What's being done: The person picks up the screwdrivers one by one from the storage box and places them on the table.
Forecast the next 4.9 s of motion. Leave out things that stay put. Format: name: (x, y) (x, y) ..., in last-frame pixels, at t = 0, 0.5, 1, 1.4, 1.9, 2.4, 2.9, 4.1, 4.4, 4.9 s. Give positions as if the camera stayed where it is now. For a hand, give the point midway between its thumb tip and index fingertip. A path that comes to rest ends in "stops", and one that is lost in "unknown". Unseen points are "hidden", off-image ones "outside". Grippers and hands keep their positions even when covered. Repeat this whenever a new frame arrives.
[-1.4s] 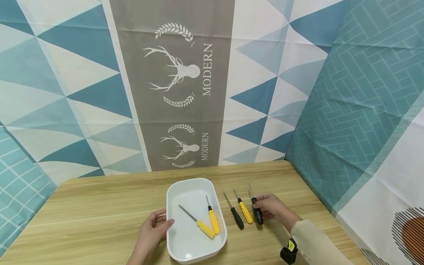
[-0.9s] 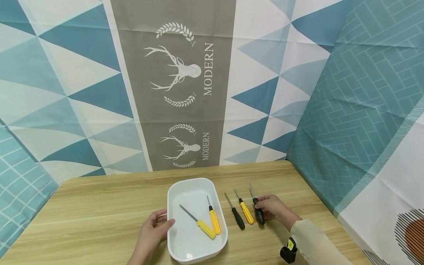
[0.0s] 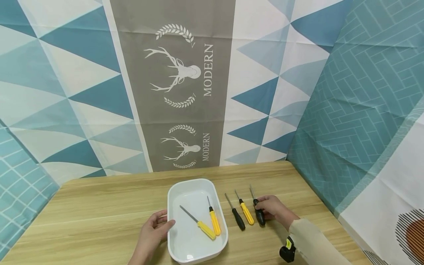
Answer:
right hand: (254, 208) (253, 208) (252, 208) (251, 208) (251, 208) (253, 206) (252, 202) (237, 197) (229, 199) (221, 204)

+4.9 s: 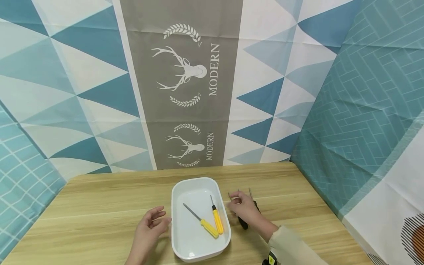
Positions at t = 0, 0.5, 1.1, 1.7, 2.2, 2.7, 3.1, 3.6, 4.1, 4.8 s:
left hand: (162, 215) (165, 211) (179, 209) (191, 214) (197, 217) (199, 221) (200, 223) stops
right hand: (224, 203) (217, 206) stops

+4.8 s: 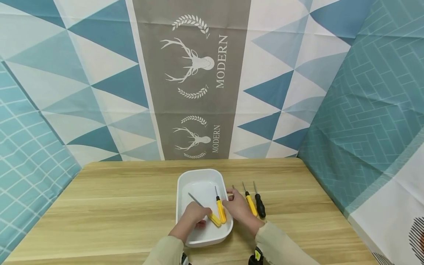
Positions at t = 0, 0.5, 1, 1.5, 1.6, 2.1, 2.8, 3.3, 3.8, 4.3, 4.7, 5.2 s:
long yellow-handled screwdriver: (207, 211) (207, 212) (206, 211) (205, 211) (205, 211) (203, 209) (206, 200) (202, 196) (200, 195) (196, 196) (187, 194) (168, 197)
left hand: (201, 215) (204, 215) (203, 216) (200, 215) (200, 215) (199, 215) (203, 205) (199, 200) (198, 200) (194, 200) (184, 198) (164, 200)

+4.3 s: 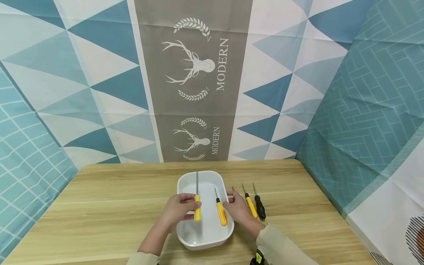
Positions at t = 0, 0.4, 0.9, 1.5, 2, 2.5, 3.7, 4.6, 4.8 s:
long yellow-handled screwdriver: (197, 198) (187, 197) (167, 198) (147, 200) (141, 202) (136, 206) (124, 212) (120, 215) (119, 216)
left hand: (195, 202) (185, 200) (165, 202) (144, 210) (137, 214) (129, 217) (119, 221) stops

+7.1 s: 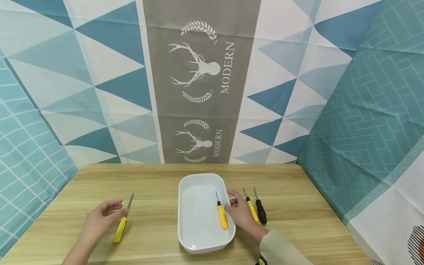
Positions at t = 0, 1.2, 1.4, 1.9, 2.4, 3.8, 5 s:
left hand: (119, 206) (151, 200) (157, 200) (165, 198) (170, 198) (201, 203) (215, 214)

